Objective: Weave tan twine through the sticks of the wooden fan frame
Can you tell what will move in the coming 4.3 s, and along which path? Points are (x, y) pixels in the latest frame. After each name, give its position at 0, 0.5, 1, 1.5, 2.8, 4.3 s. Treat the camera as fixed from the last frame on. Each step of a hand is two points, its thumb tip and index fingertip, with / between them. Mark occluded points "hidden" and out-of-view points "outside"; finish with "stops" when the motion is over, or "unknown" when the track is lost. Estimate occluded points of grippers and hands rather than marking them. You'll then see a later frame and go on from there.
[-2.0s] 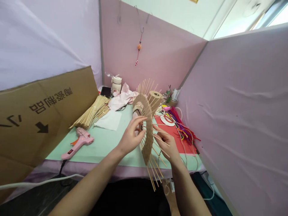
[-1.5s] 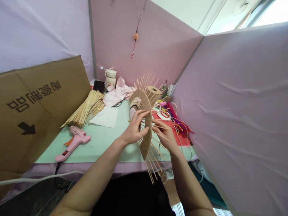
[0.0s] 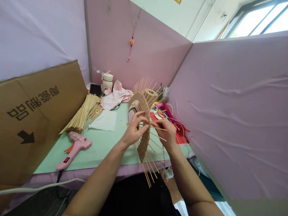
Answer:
tan twine strand: (162, 144) (162, 144) (162, 144) (172, 144) (177, 137) (155, 130)
right hand: (152, 124)/(154, 125) (151, 124)/(153, 126) (148, 124)/(154, 127) (164, 132)/(164, 133) (174, 121)/(173, 117) (158, 125)/(158, 120)

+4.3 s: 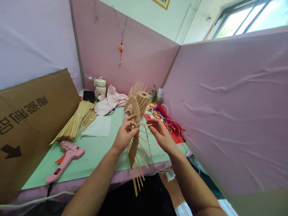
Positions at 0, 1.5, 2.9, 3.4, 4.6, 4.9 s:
tan twine strand: (147, 133) (153, 138) (154, 132) (153, 132) (156, 121) (155, 127)
left hand: (138, 128)/(137, 129) (134, 122)/(136, 119) (132, 123)/(138, 119) stops
right hand: (150, 128)/(150, 122) (139, 117)/(140, 119) (138, 114)/(141, 117) (136, 113)/(140, 117) (151, 97)/(152, 100) (148, 112)/(150, 115)

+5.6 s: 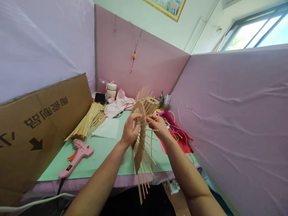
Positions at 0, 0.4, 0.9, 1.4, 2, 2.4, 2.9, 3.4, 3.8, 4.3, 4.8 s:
tan twine strand: (152, 135) (154, 136) (156, 137) (164, 129) (168, 122) (167, 121) (157, 130) (154, 132) (153, 130) stops
left hand: (138, 122)/(142, 116) (146, 114)/(149, 112) (149, 120)/(149, 114) (150, 121)/(150, 114) (151, 121)/(150, 113) (150, 120)/(150, 113) (151, 121)/(151, 105) (149, 121)/(150, 109) (147, 120)/(150, 109) (146, 120)/(149, 111) (141, 114)/(148, 110)
right hand: (146, 118)/(147, 120) (148, 117)/(149, 120) (150, 115)/(151, 116) (160, 108)/(159, 110) (160, 98)/(160, 99) (159, 96)/(156, 97) (151, 105)/(152, 106) (143, 109)/(145, 110) (143, 108)/(145, 110) (144, 108)/(145, 109) (144, 101)/(146, 104)

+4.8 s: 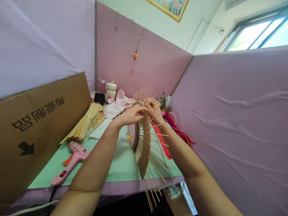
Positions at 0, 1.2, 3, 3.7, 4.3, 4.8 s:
wooden fan frame with woven band: (143, 137) (143, 136) (139, 134) stops
tan twine strand: (156, 132) (171, 116) hidden (152, 123) hidden hidden
left hand: (142, 117)/(150, 112) (140, 116)/(148, 113) (136, 112)/(143, 106) (143, 103)/(142, 102) stops
right hand: (145, 102)/(147, 106) (157, 93)/(156, 96) unknown

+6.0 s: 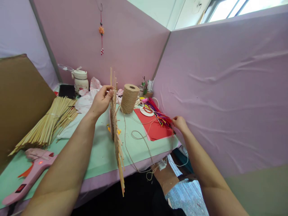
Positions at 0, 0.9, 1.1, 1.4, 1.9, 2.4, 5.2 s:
wooden fan frame with woven band: (114, 123) (115, 124) (115, 126) (113, 125) (121, 125) stops
tan twine strand: (155, 122) (178, 123) (147, 147) (133, 128) (134, 128) (134, 127) hidden
left hand: (114, 90)/(114, 90) (113, 91)/(115, 91) (113, 92)/(115, 91) (112, 91)/(114, 90) (117, 99)/(118, 96) (114, 99)/(113, 90) (114, 96)/(111, 87)
right hand: (171, 120)/(170, 123) (193, 122)/(193, 126) (163, 119)/(162, 116) (115, 102)/(117, 99) unknown

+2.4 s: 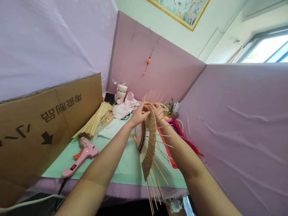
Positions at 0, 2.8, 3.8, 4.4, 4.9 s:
tan twine strand: (161, 144) hidden (162, 153) (161, 152) (164, 151)
left hand: (149, 113)/(150, 105) (151, 110)/(149, 103) (147, 109)/(146, 101) (147, 109)/(144, 102) (145, 110)/(145, 105)

